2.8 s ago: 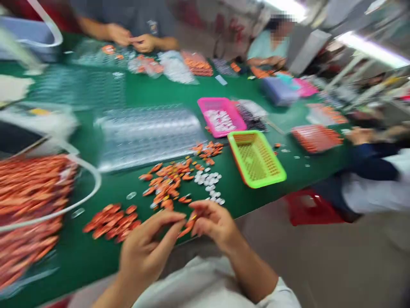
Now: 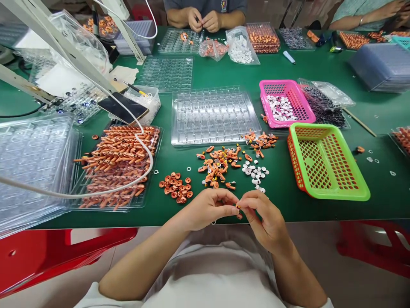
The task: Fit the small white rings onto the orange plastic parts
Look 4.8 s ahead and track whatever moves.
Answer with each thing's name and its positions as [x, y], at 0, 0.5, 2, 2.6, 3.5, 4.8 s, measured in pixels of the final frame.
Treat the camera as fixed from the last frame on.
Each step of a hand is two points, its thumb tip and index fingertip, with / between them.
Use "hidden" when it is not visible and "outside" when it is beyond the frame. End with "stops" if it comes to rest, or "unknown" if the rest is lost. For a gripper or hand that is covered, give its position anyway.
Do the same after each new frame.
orange plastic earbud part: [238, 209] [242, 203] [237, 197] [234, 204] [238, 199] [242, 202]
left hand: [241, 211]/[241, 209] [242, 201]/[238, 200] [240, 199]/[235, 196] [236, 205]/[237, 203] [238, 201]/[240, 197] [240, 200]/[243, 195]
right hand: [246, 209]/[239, 208] [247, 212]/[246, 202] [245, 209]/[241, 205] [241, 217]/[238, 207] [246, 205]/[244, 205] [246, 204]/[244, 204]

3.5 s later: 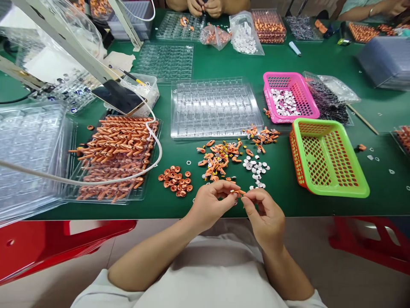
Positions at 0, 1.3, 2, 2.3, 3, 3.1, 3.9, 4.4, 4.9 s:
orange plastic earbud part: [238, 193] [242, 197] [242, 206] [238, 204] [234, 203] [235, 203] [236, 202] [239, 197] [241, 202]
left hand: [239, 196]/[241, 192] [240, 195]/[243, 190] [242, 204]/[245, 202] [239, 199]/[241, 197] [233, 199]/[238, 197] [234, 199]/[238, 196] [235, 201]/[241, 198] [239, 196]/[240, 192] [237, 195]/[241, 191]
right hand: [246, 200]/[245, 200] [247, 199]/[244, 199] [244, 200]/[245, 204] [243, 201]/[240, 203] [238, 199]/[237, 202] [238, 199]/[237, 201] [240, 200]/[242, 206] [242, 207]/[239, 203] [245, 199]/[244, 194]

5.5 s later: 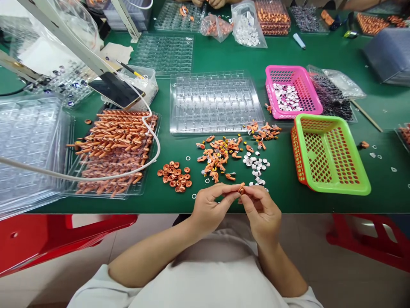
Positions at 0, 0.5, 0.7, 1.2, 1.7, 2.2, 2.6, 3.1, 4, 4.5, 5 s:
orange plastic earbud part: [241, 194] [241, 199] [241, 201] [242, 205] [241, 204] [240, 204] [240, 204] [240, 203] [237, 201] [239, 198] [239, 190]
left hand: [238, 194]/[243, 188] [239, 199]/[245, 196] [240, 202]/[246, 198] [237, 204]/[245, 205] [235, 205]/[246, 206] [234, 205]/[244, 205] [234, 205]/[245, 206] [233, 203]/[244, 204] [227, 207]/[242, 204] [230, 196]/[244, 197] [242, 195]/[244, 192]
right hand: [244, 198]/[243, 190] [244, 200]/[242, 195] [244, 203]/[242, 196] [245, 206]/[242, 201] [245, 205]/[241, 201] [243, 206]/[242, 200] [243, 206]/[241, 201] [243, 208]/[241, 200] [238, 208]/[237, 203] [242, 202]/[239, 199] [243, 198]/[237, 192]

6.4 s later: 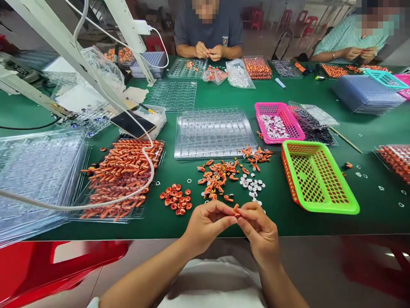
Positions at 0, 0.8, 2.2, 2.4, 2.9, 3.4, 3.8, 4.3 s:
left hand: [237, 219]/[234, 216] [238, 221]/[235, 217] [236, 213]/[234, 211] [236, 211]/[233, 211] [233, 209]/[231, 212] [235, 212]/[233, 214] stops
right hand: [240, 220]/[239, 215] [241, 222]/[241, 216] [241, 219]/[239, 210] [241, 217]/[241, 206] [237, 218]/[237, 203] [238, 221]/[237, 205] [238, 220]/[234, 203] [236, 221]/[233, 204]

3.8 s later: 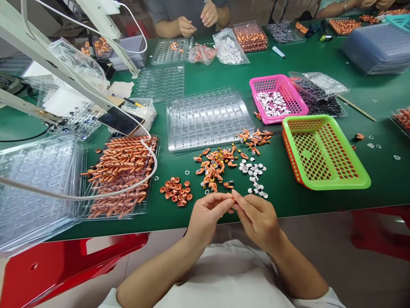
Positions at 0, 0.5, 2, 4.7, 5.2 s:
orange plastic earbud part: [233, 202] [235, 202] [234, 211] hidden hidden
left hand: [233, 200]/[233, 199] [232, 200]/[231, 201] [241, 221]/[237, 200] [127, 186]/[126, 181] [218, 195]/[223, 191]
right hand: [237, 207]/[231, 191] [235, 207]/[230, 192] [239, 217]/[231, 204] [251, 204]/[244, 199] [231, 191]/[226, 190]

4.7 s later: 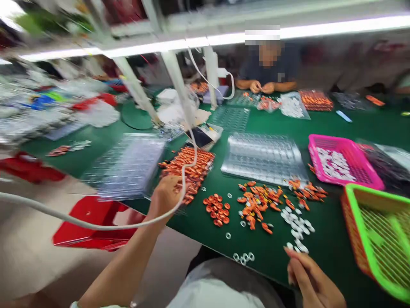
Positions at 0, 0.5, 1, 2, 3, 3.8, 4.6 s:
orange plastic part with yellow tab: hidden hidden [265, 227] [278, 247] [279, 256] [282, 274] [280, 285]
small white ring: hidden hidden hidden [272, 243] [277, 252] [278, 268] [275, 279]
left hand: [189, 186]/[189, 182] [258, 233]/[263, 231] [253, 233]/[260, 231] [278, 251]/[274, 244] [271, 257]/[282, 254] [280, 266]/[278, 262] [279, 276]/[272, 277]
right hand: [297, 263]/[288, 252] [270, 235]/[264, 231] [269, 230]/[267, 234] [283, 249]/[278, 251] [275, 261]/[277, 255] [281, 266]/[281, 272] [277, 279]/[279, 281]

